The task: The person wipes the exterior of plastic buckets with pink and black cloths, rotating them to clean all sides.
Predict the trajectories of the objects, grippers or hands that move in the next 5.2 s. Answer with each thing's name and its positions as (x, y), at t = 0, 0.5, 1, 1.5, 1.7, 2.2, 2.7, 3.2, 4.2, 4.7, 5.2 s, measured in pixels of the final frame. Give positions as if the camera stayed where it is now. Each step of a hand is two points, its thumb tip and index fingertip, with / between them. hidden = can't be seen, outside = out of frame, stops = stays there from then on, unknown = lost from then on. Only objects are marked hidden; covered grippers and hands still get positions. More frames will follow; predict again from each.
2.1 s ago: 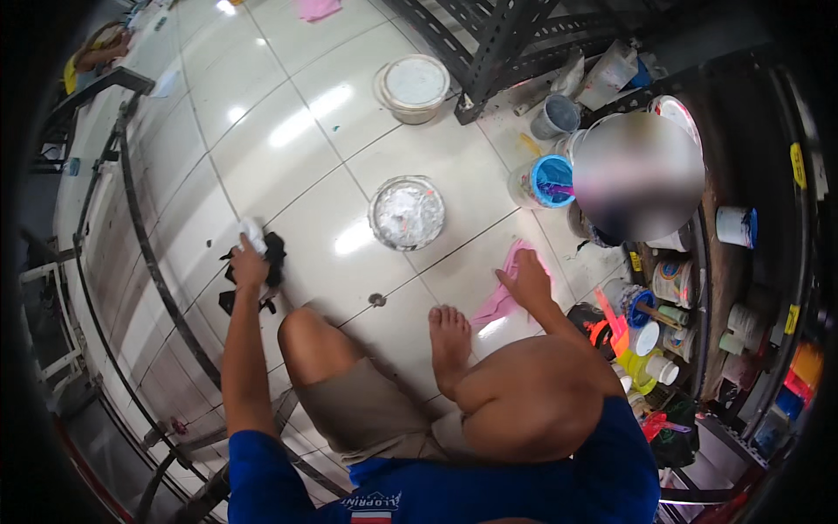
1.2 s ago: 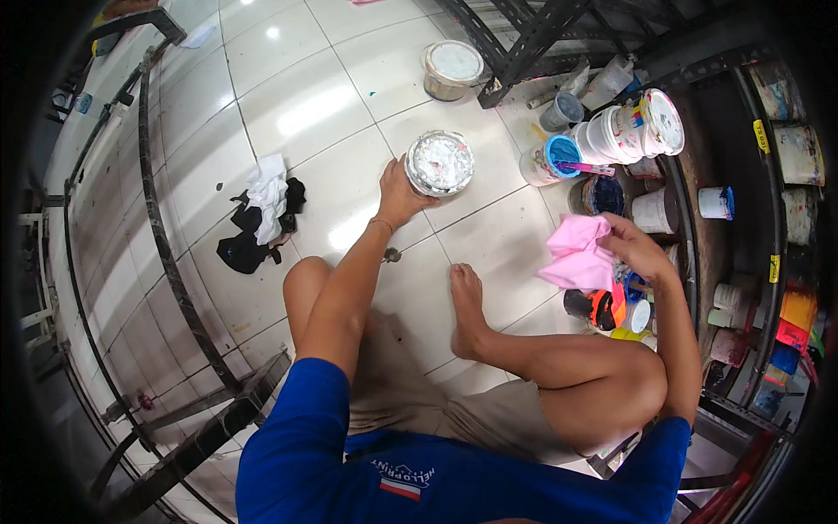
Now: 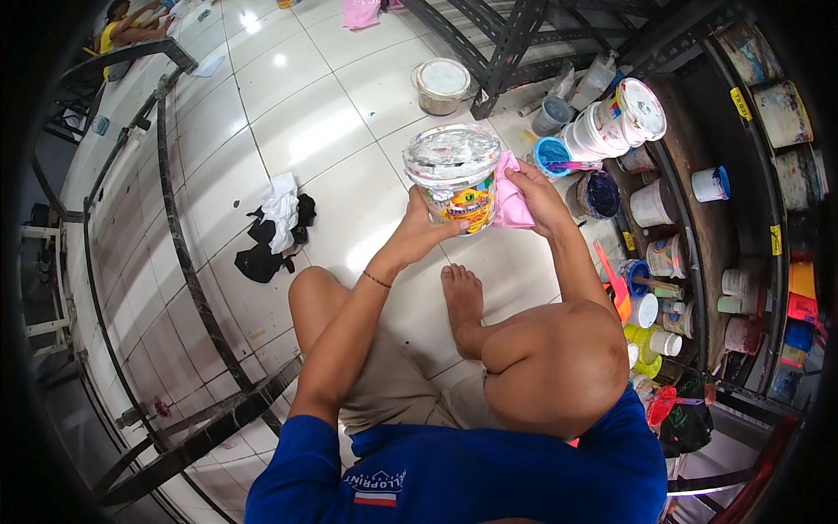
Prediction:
white plastic bucket with lid and colorful label: (453, 177) (452, 184) (450, 179) (450, 179) (450, 179) (450, 179) (440, 183) (445, 173) (437, 187) (444, 176) (448, 183)
pink cloth: (511, 196) (487, 213) (512, 218) (517, 211) (532, 214) (500, 167) (446, 155) (444, 192) (454, 194) (465, 186) (449, 170)
left hand: (468, 224)/(434, 179) (449, 223)/(429, 180) (450, 246)/(432, 230) (512, 206)/(516, 214) (525, 207)/(534, 216) (409, 221)/(404, 195) (457, 215)/(431, 171) (459, 207)/(432, 173) (461, 216)/(438, 182) (463, 208)/(432, 173) (474, 212)/(443, 175)
right hand: (506, 170)/(492, 161) (486, 185)/(474, 180) (533, 205)/(518, 195) (525, 211)/(514, 197) (538, 195)/(526, 187) (489, 154)/(493, 149) (450, 163)/(450, 150) (454, 198)/(446, 192) (438, 158)/(438, 153) (453, 143)/(454, 137) (450, 163)/(447, 152)

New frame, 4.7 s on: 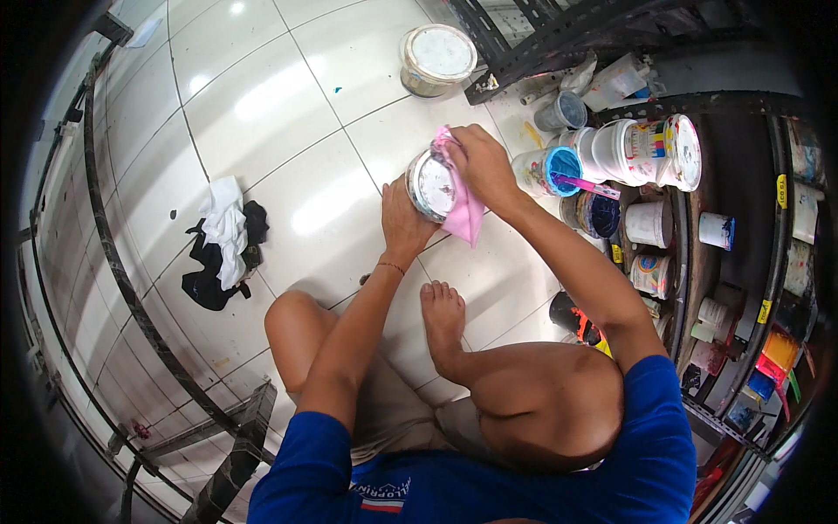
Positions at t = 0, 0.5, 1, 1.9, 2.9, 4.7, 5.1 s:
white plastic bucket with lid and colorful label: (433, 186) (438, 197) (464, 177) (479, 179) (475, 205) (489, 218) (503, 213)
pink cloth: (460, 203) (442, 182) (443, 207) (455, 207) (455, 199) (474, 187) (477, 214)
left hand: (448, 214)/(413, 171) (461, 222)/(428, 175) (462, 211)/(439, 176) (433, 187)/(424, 161) (428, 199)/(440, 169) (442, 219)/(450, 196) (450, 218)/(451, 198)
right hand: (450, 145)/(451, 136) (444, 174)/(440, 157) (464, 221)/(443, 211) (462, 226)/(462, 209) (469, 210)/(465, 195) (481, 203)/(484, 194) (490, 231)/(492, 231)

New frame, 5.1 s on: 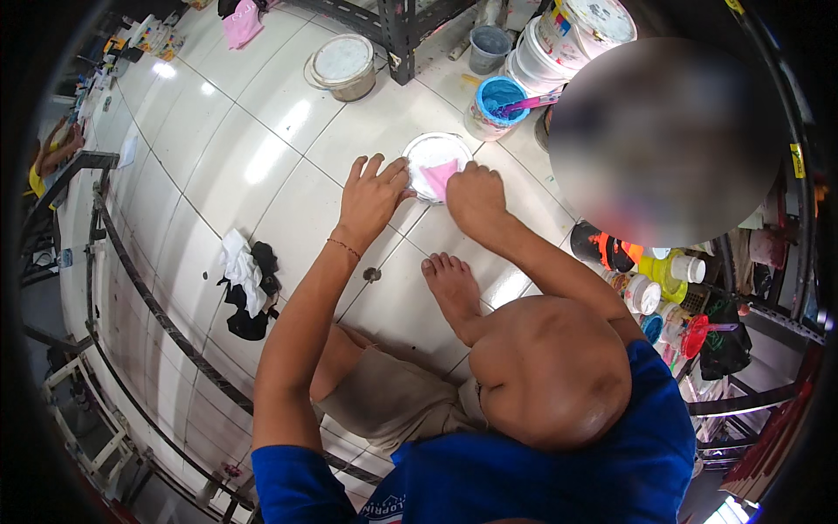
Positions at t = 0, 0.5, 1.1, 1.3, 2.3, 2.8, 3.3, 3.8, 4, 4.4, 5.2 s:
white plastic bucket with lid and colorful label: (435, 165) (418, 164) (412, 162) (413, 168) (414, 158) (429, 180) (428, 153) (422, 153) stops
pink cloth: (439, 178) (444, 189) (431, 181) (423, 160) (429, 177) (392, 169) (436, 178) (441, 172) (448, 201) (482, 178) (483, 199)
left hand: (409, 192)/(402, 174) (408, 208)/(409, 200) (415, 209)/(419, 199) (417, 207)/(421, 195) (420, 205)/(423, 193) (422, 201)/(423, 191) (420, 198)/(423, 185) (429, 197)/(429, 187) (424, 197)/(425, 183) (452, 211)/(456, 204) (475, 232)/(470, 231)
right hand: (457, 189)/(461, 187) (458, 189)/(453, 175) (449, 178)/(449, 166) (439, 146)/(435, 135) (447, 167)/(458, 160) (392, 153)/(382, 150) (457, 186)/(450, 170) (457, 178)/(461, 165) (457, 197)/(456, 191) (496, 179)/(471, 170) (483, 196)/(470, 186)

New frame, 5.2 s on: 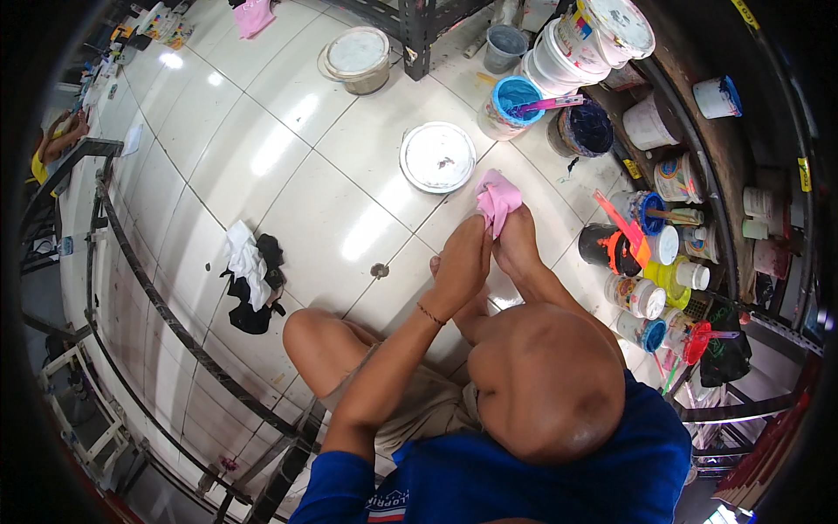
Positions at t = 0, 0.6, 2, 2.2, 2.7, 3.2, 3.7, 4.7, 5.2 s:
white plastic bucket with lid and colorful label: (437, 157) (437, 157) (159, 84) (175, 91) (225, 36) (207, 92) (265, 163) (333, 175) (296, 153)
pink cloth: (496, 199) (500, 170) (222, 121) outside (322, 163) (343, 155) (525, 51) (416, 50) (402, 74)
left hand: (488, 231)/(483, 230) (415, 204)/(406, 184) (185, 149)/(234, 76) (149, 183)/(213, 75) (274, 104)/(217, 59) (252, 161)/(235, 101) (234, 274)/(283, 146) (349, 258)/(325, 161) (368, 218)/(279, 146)
right hand: (497, 196)/(484, 185) (506, 176)/(502, 169) (278, 119)/(287, 60) outside (289, 141)/(275, 148) (351, 128)/(360, 67) (494, 24)/outside (434, 52)/(403, 18) (435, 81)/(409, 22)

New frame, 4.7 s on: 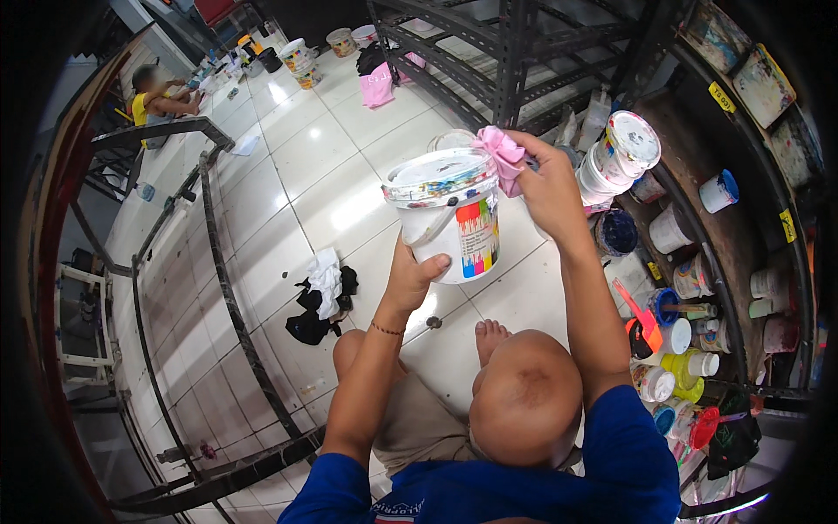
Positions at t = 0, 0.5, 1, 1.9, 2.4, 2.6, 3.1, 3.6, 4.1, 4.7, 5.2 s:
white plastic bucket with lid and colorful label: (446, 214) (434, 192) (435, 165) (431, 185) (430, 225) (420, 222) (427, 208) (448, 196) (433, 180) (424, 208) (434, 224)
pink cloth: (503, 157) (497, 166) (431, 206) (489, 170) (384, 172) (374, 173) (496, 145) (513, 119) (506, 122) (504, 133) (387, 192)
left hand: (444, 259)/(436, 210) (462, 237)/(417, 189) (468, 229)/(416, 188) (461, 236)/(405, 187) (465, 239)/(413, 193) (453, 232)/(397, 192) (427, 240)/(398, 206) (386, 214)/(439, 197) (359, 212)/(407, 196) (408, 276)/(389, 216) (389, 248)/(405, 212)
right hand: (511, 160)/(499, 138) (510, 172)/(504, 144) (475, 196)/(460, 159) (504, 187)/(498, 162) (406, 184)/(384, 161) (400, 184)/(379, 157) (503, 159)/(502, 134) (515, 127)/(511, 106) (498, 126)/(500, 111) (491, 141)/(505, 121) (424, 168)/(393, 149)

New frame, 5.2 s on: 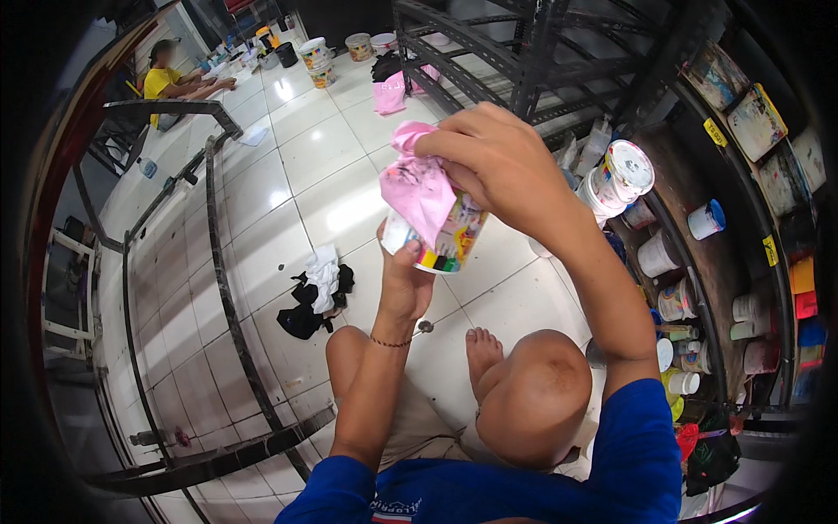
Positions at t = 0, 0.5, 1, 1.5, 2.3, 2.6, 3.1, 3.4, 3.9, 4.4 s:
white plastic bucket with lid and colorful label: (445, 225) (393, 188) (406, 201) (405, 213) (403, 222) (399, 225) (407, 199) (412, 190) (420, 188) (427, 185)
pink cloth: (418, 186) (564, 113) (493, 141) (478, 170) (488, 173) (490, 157) (496, 152) (494, 169) (504, 176) (506, 177)
left hand: (404, 243)/(418, 212) (330, 225)/(390, 181) (345, 230)/(423, 198) (343, 237)/(419, 210) (351, 248)/(432, 219) (362, 246)/(443, 222) (357, 240)/(396, 192) (412, 238)/(374, 206) (448, 234)/(369, 206) (448, 229)/(377, 202)
right hand: (452, 169)/(430, 148) (559, 133)/(552, 118) (483, 200)/(494, 160) (496, 221)/(484, 158) (478, 197)/(480, 168) (478, 193)/(477, 164) (486, 183)/(489, 161) (482, 182)/(474, 178) (499, 183)/(487, 176) (502, 190)/(490, 176)

